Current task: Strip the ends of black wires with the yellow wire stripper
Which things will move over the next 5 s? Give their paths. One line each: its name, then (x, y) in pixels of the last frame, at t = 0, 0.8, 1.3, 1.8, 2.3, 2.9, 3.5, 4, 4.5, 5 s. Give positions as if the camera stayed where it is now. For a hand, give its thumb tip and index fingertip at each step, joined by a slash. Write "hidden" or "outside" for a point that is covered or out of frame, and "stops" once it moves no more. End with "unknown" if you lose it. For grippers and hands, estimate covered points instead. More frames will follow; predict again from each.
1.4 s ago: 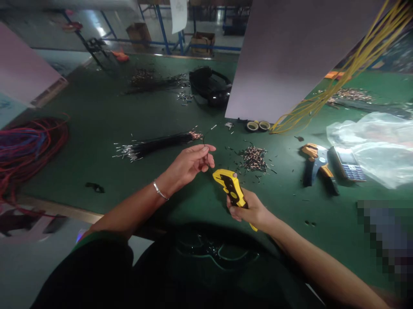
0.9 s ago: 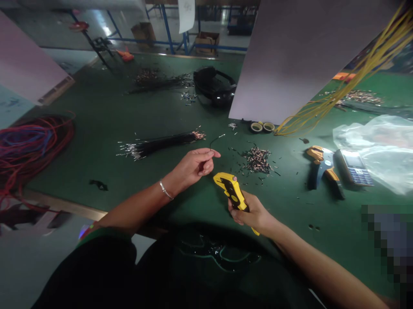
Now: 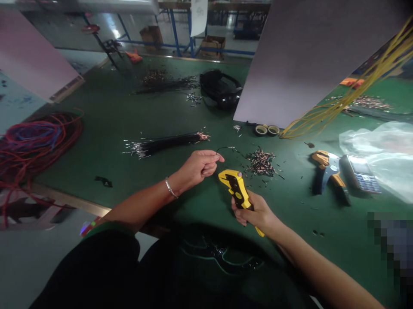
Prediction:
yellow wire stripper: (241, 197) (242, 193) (253, 184) (256, 183) (259, 183) (254, 183) (250, 183) (249, 182) (246, 182) (240, 182)
short black wire: (216, 152) (210, 149) (216, 151) (240, 171) (238, 172) (242, 176) (249, 187) (251, 193) (254, 197) (245, 197)
left hand: (220, 158)/(222, 162) (216, 155)/(218, 158) (222, 156)/(224, 159) (247, 175)/(248, 180) (244, 175)/(246, 180) (248, 181)/(249, 186) (252, 192)/(249, 199) (254, 197)/(250, 203) (258, 202)/(245, 210) (250, 200)/(241, 207)
right hand: (235, 213)/(236, 204) (236, 208)/(238, 201) (243, 198)/(244, 187) (243, 198)/(245, 188) (244, 195)/(247, 188) (244, 196)/(246, 188) (243, 194)/(244, 188) (243, 195)/(245, 186) (242, 197)/(243, 184) (238, 197)/(239, 184)

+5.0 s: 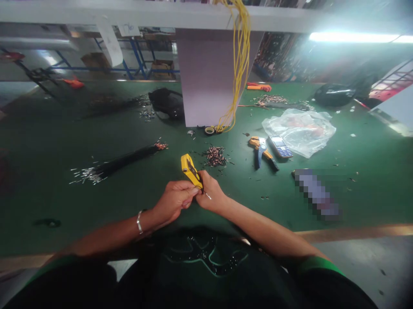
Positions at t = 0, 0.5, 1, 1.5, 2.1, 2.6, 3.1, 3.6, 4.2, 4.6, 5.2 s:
yellow wire stripper: (196, 178) (207, 168) (212, 168) (192, 195) (215, 173) (204, 188) (191, 183) stops
short black wire: (197, 188) (197, 183) (186, 168) (174, 162) (171, 156) (172, 157) (188, 170) (188, 175) (189, 175) (181, 162) (170, 156)
left hand: (201, 189)/(197, 198) (202, 187)/(201, 194) (191, 171)/(191, 176) (181, 164)/(181, 170) (175, 159)/(178, 163) (177, 160)/(180, 163) (191, 171)/(193, 177) (189, 171)/(192, 176) (189, 171)/(191, 176) (185, 164)/(188, 167) (175, 157)/(179, 160)
right hand: (199, 192)/(196, 180) (207, 179)/(205, 169) (210, 181)/(209, 173) (198, 204)/(195, 193) (219, 179)/(218, 170) (209, 195)/(206, 183) (194, 189)/(191, 190) (194, 189)/(195, 191) (197, 188)/(197, 189) (196, 191)/(198, 192) (205, 187)/(204, 184)

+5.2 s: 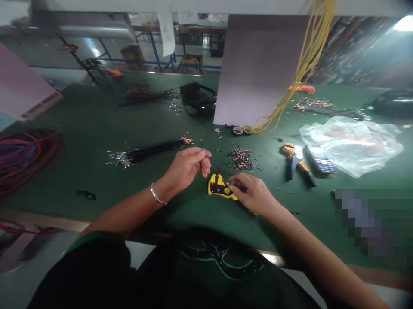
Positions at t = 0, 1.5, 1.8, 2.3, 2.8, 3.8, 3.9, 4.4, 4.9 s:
yellow wire stripper: (229, 191) (238, 188) (235, 190) (236, 189) (237, 190) (233, 196) (234, 196) (232, 194) (229, 194)
short black wire: (202, 150) (193, 145) (195, 147) (195, 147) (199, 151) (200, 151) (200, 151) (198, 146) (200, 147)
left hand: (207, 152)/(210, 156) (197, 145)/(201, 147) (200, 148)/(203, 149) (200, 148)/(203, 150) (203, 153)/(206, 154) (205, 153)/(208, 155) (204, 152)/(208, 154) (203, 147)/(208, 150) (204, 147)/(210, 147)
right hand: (231, 188)/(229, 184) (235, 206)/(226, 184) (230, 206)/(222, 188) (230, 205)/(223, 186) (230, 205)/(226, 191) (226, 208)/(228, 203) (226, 208)/(227, 203) stops

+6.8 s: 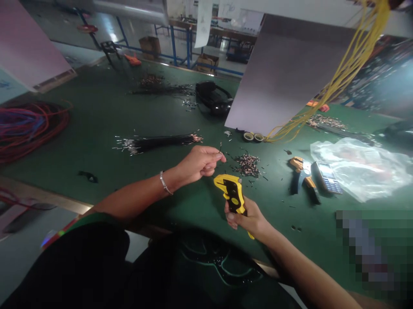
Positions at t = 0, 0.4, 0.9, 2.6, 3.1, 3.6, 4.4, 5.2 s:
yellow wire stripper: (236, 202) (239, 202) (239, 193) (237, 193) (261, 193) (249, 197) (230, 209) (232, 200)
short black wire: (220, 152) (222, 152) (218, 151) hidden hidden (217, 144) (217, 157) (216, 154)
right hand: (228, 214)/(229, 209) (229, 213)/(230, 206) (231, 209)/(231, 200) (230, 210)/(233, 201) (249, 208)/(246, 199) (237, 211)/(237, 204) (225, 222)/(227, 219) (224, 212)/(226, 210)

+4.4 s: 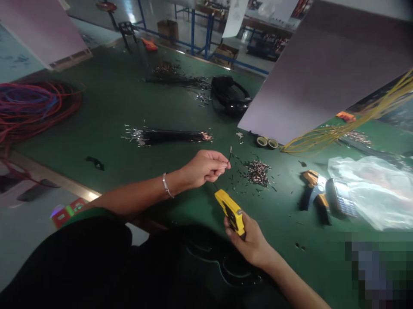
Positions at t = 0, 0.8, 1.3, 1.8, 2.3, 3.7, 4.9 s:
yellow wire stripper: (234, 217) (238, 207) (238, 207) (245, 210) (243, 210) (253, 196) (226, 213)
short black wire: (228, 161) (227, 158) (224, 158) (227, 159) (225, 160) (221, 148) (233, 178)
left hand: (229, 167)/(228, 167) (227, 163)/(226, 163) (225, 165)/(225, 164) (224, 166)/(224, 166) (223, 165)/(224, 164) (221, 154)/(222, 154) (234, 175)/(237, 181)
right hand: (227, 229)/(229, 227) (228, 219)/(230, 217) (230, 223)/(231, 216) (237, 224)/(235, 215) (235, 228)/(233, 217) (241, 208)/(243, 197) (228, 198)/(224, 199)

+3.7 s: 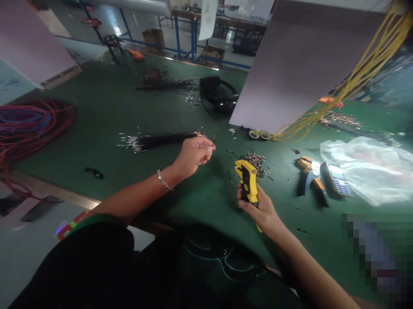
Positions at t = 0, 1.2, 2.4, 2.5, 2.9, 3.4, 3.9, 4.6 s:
yellow wire stripper: (249, 187) (225, 207) (225, 207) (225, 207) (225, 207) (225, 206) (255, 195) (257, 201)
short black wire: (214, 144) (227, 172) (234, 181) (234, 181) (233, 180) (214, 145) (212, 142) (222, 145)
left hand: (214, 151)/(215, 150) (227, 168)/(230, 173) (232, 187)/(233, 187) (232, 187)/(233, 187) (231, 186)/(232, 185) (216, 155)/(216, 153) (214, 150)/(214, 150) (222, 153)/(222, 150)
right hand: (239, 200)/(240, 190) (225, 191)/(221, 193) (234, 187)/(238, 197) (233, 187)/(237, 196) (234, 187)/(237, 196) (225, 214)/(227, 193) (262, 207)/(245, 196) (258, 226)/(241, 202)

